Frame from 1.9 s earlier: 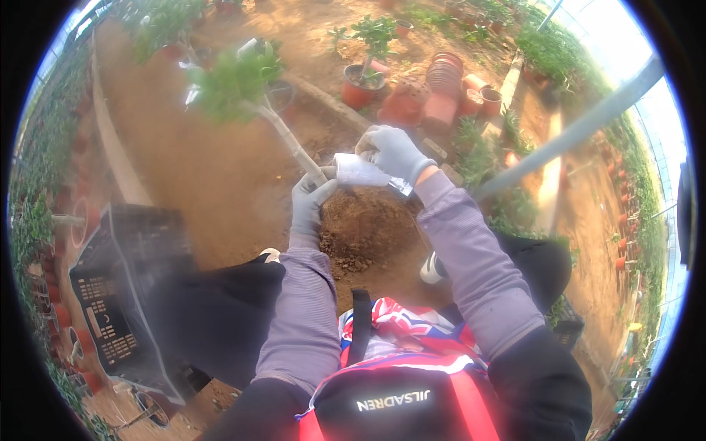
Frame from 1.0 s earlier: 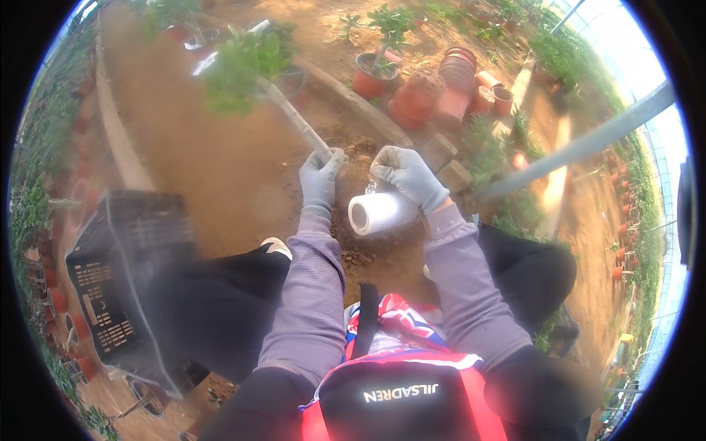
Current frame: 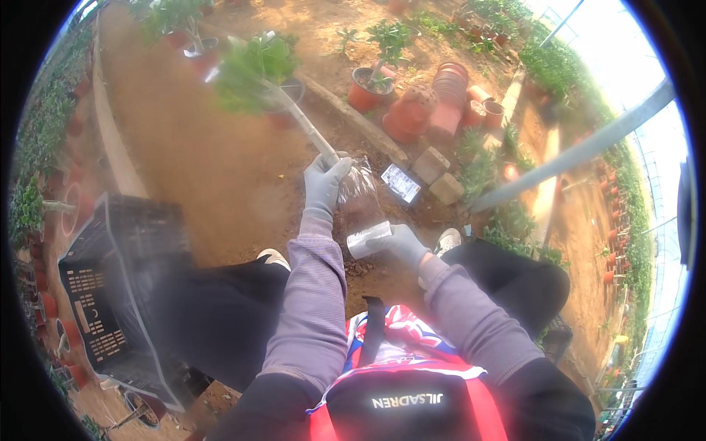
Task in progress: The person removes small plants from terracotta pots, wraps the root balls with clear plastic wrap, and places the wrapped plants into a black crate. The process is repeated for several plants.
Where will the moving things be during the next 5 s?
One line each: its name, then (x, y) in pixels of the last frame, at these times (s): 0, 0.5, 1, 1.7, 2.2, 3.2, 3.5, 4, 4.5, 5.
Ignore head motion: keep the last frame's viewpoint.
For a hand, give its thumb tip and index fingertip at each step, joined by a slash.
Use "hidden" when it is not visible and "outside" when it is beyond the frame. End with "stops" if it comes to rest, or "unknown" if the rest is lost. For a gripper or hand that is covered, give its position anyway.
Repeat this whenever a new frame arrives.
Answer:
jade plant with a thick pale trunk: (300, 117) (297, 116) (303, 101) (296, 88) (318, 84) (329, 41) (362, 32) (354, 40) (333, 57) (354, 42)
roll of clear plastic wrap: (371, 239) (376, 211) (375, 149) (373, 230) (401, 133) (394, 164) (448, 106) (439, 128) (397, 156) (446, 112)
left hand: (349, 159)/(344, 155) (344, 148)/(338, 148) (352, 142)/(349, 143) (344, 133)/(339, 126) (364, 141)/(361, 129) (367, 104)/(368, 97) (387, 117)/(393, 112) (384, 123)/(393, 120) (363, 115)/(373, 128) (357, 106)/(373, 106)
right hand: (369, 237)/(371, 225) (385, 209)/(378, 193) (376, 168)/(381, 152) (378, 240)/(373, 231) (396, 159)/(396, 142) (395, 159)/(398, 141) (437, 137)/(429, 120) (430, 146)/(428, 132) (396, 149)/(393, 140) (445, 129)/(436, 119)

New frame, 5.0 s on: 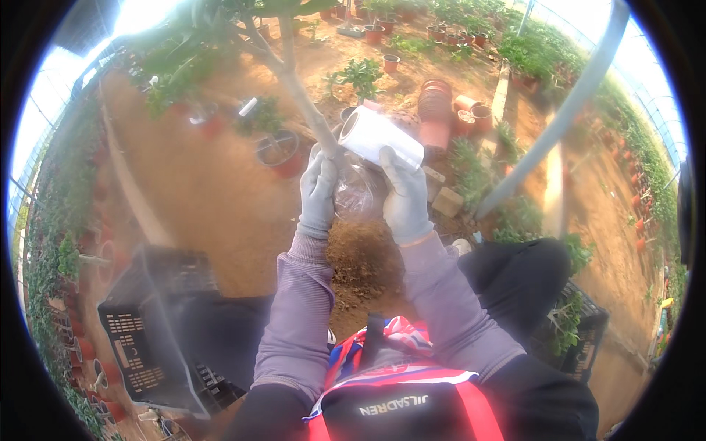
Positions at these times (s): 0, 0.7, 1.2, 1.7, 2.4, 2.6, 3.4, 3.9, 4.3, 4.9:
jade plant with a thick pale trunk: (303, 101) (287, 129) (302, 157) (352, 152) (639, 261) (613, 331) (537, 364) (580, 349) (591, 333) (541, 368)
roll of clear plastic wrap: (382, 139) (368, 168) (404, 240) (419, 272) stops
left hand: (318, 153)/(334, 149) (334, 164)/(344, 159) (321, 182)/(349, 183) (378, 198)/(382, 200) (521, 124)/(529, 94) (361, 135)/(367, 126) (283, 166)/(285, 166) (291, 173)/(294, 174) (287, 173)/(290, 177) (281, 178)/(280, 182)
right hand: (387, 153)/(380, 146) (370, 184)/(364, 172) (376, 224)/(380, 215) (401, 179)/(388, 169) (639, 253)/(633, 249) (602, 325)/(604, 324) (524, 357)/(522, 358) (566, 353)/(569, 349) (578, 355)/(578, 351) (551, 374)/(549, 375)

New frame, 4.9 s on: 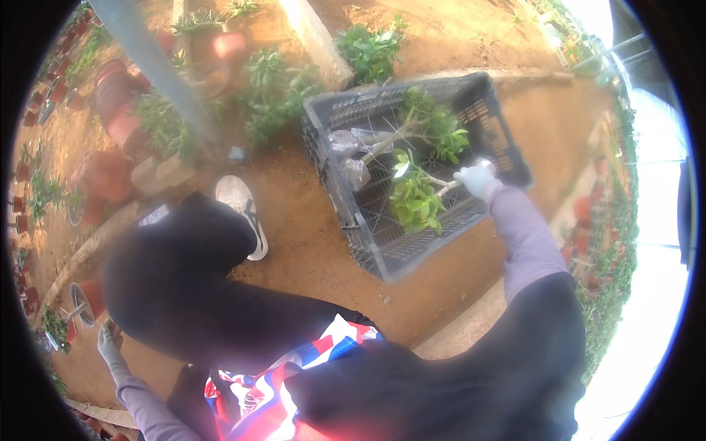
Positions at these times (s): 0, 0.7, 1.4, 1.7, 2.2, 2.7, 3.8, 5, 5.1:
white printed label: (154, 215) (154, 215) (154, 215) (154, 215) (157, 223) (199, 119) (465, 172) (457, 183) (457, 183)
left hand: (101, 323)/(106, 319) (107, 329)/(109, 324) (126, 311)/(130, 310) (186, 249)/(181, 237) (195, 223)/(168, 214) (163, 230)/(146, 218) (117, 309)/(112, 303) (112, 318)/(106, 309) (117, 326)/(112, 319)
right hand: (466, 179)/(464, 180) (466, 187)/(462, 185) (474, 194)/(461, 178) (473, 187)/(473, 171) (220, 155)/(214, 136) (225, 126)/(228, 120) (481, 167)/(480, 167) (489, 158)/(492, 155) (482, 172)/(483, 172)

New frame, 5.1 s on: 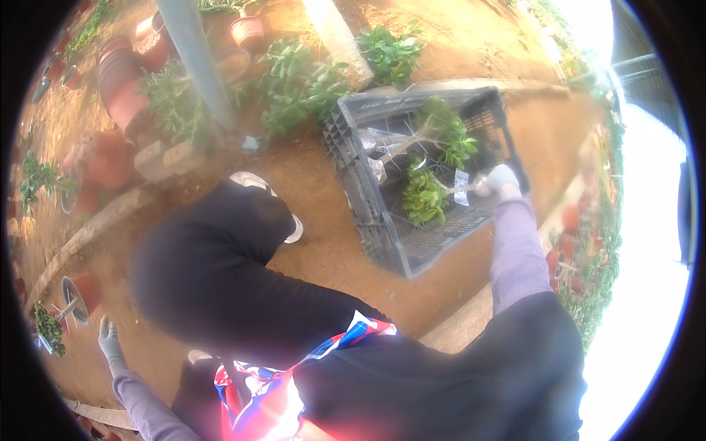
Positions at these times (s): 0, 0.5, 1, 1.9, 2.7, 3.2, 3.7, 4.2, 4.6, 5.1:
small jade plant with white ties: (54, 323) (54, 323) (54, 323) (54, 323) (54, 323) (62, 310) (64, 353) (96, 374) (125, 327) (131, 341)
terracotta-colored pot with a gray rim: (82, 297) (82, 297) (82, 297) (82, 297) (82, 297) (86, 287) (117, 304) (157, 272) (180, 273) (183, 268)
left hand: (111, 323)/(105, 315) (115, 317)/(112, 310) (119, 314)/(117, 309) (121, 318)/(120, 312) (82, 291)/(77, 296) (79, 282)/(80, 285) (106, 291)/(109, 291) (132, 287)/(135, 284) (168, 281)/(169, 291) (167, 282)/(169, 275)
right hand: (485, 179)/(486, 178) (444, 212)/(450, 202) (448, 210)/(462, 202) (464, 201)/(468, 189) (126, 263)/(129, 255) (158, 294)/(160, 286) (142, 250)/(144, 251) (173, 224)/(170, 229) (202, 238)/(202, 247) (184, 226)/(199, 229)

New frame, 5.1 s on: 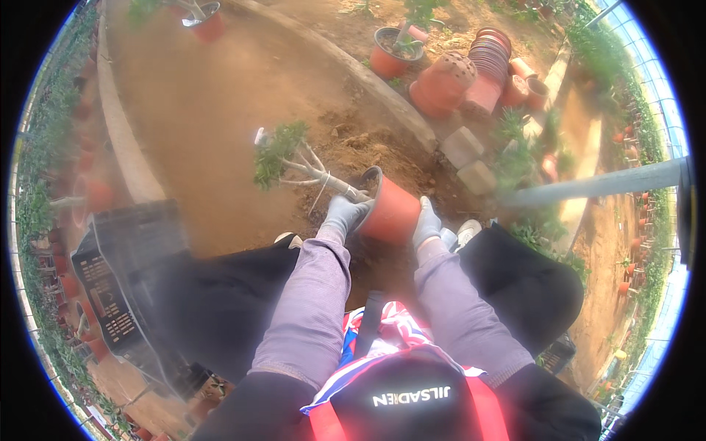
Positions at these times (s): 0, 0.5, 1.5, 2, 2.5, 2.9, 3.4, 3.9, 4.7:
small jade plant with white ties: (309, 171) (303, 176) (312, 184) (289, 171) (277, 158) (280, 162) (295, 145) (306, 128) (321, 122)
terracotta-colored pot with a gray rim: (389, 208) (383, 204) (390, 211) (394, 190) (412, 160) (412, 156) (414, 154) (487, 108) (451, 75)
left hand: (370, 194)/(369, 191) (372, 197)/(366, 191) (376, 206)/(368, 199) (368, 179)/(377, 172) (394, 156)/(399, 145) (400, 147)/(404, 136) (404, 144)/(407, 132) (380, 149)/(385, 132) (373, 145)/(381, 142)
right hand: (425, 197)/(416, 207) (421, 187)/(413, 196) (426, 209)/(412, 213) (428, 175)/(431, 173) (424, 198)/(455, 127) (420, 182)/(450, 118) (427, 167)/(454, 113) (507, 83)/(514, 67) (414, 128)/(412, 113)

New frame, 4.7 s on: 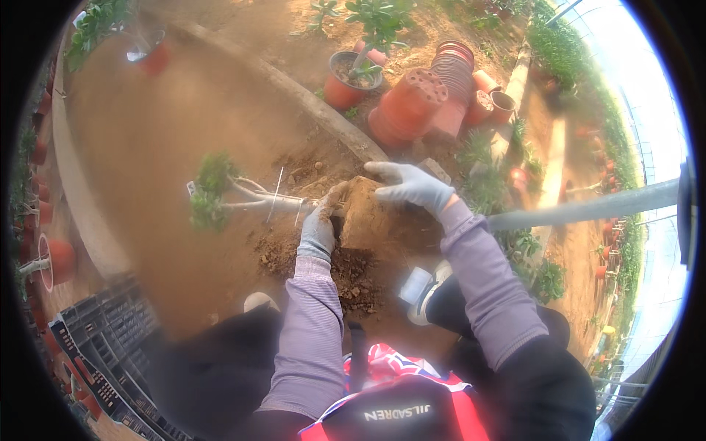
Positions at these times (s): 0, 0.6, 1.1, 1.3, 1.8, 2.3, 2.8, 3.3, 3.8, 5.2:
roll of clear plastic wrap: (415, 286) (415, 286) (415, 286) (415, 286) (415, 286) (415, 286) (415, 286) (415, 286) (415, 286) (433, 225)
small jade plant with white ties: (278, 202) (299, 185) (296, 187) (306, 184) (321, 185) (313, 186) (310, 158) (327, 154) (321, 149) (305, 164)
left hand: (335, 195)/(343, 188) (327, 214)/(334, 213) (324, 220)/(322, 219) (326, 218)/(325, 215) (347, 223)/(354, 215) (338, 222)/(345, 221) (348, 205)/(347, 203) (341, 210)/(356, 207) (349, 208)/(353, 199) (347, 226)/(345, 213)
right hand: (379, 175)/(374, 153) (377, 217)/(360, 211) (366, 231)/(362, 223) (378, 223)/(377, 220) (384, 251)/(382, 212) (356, 224)/(370, 210) (361, 239)/(378, 203) (376, 217)/(376, 212) (352, 235)/(383, 203) (431, 227)/(431, 213)

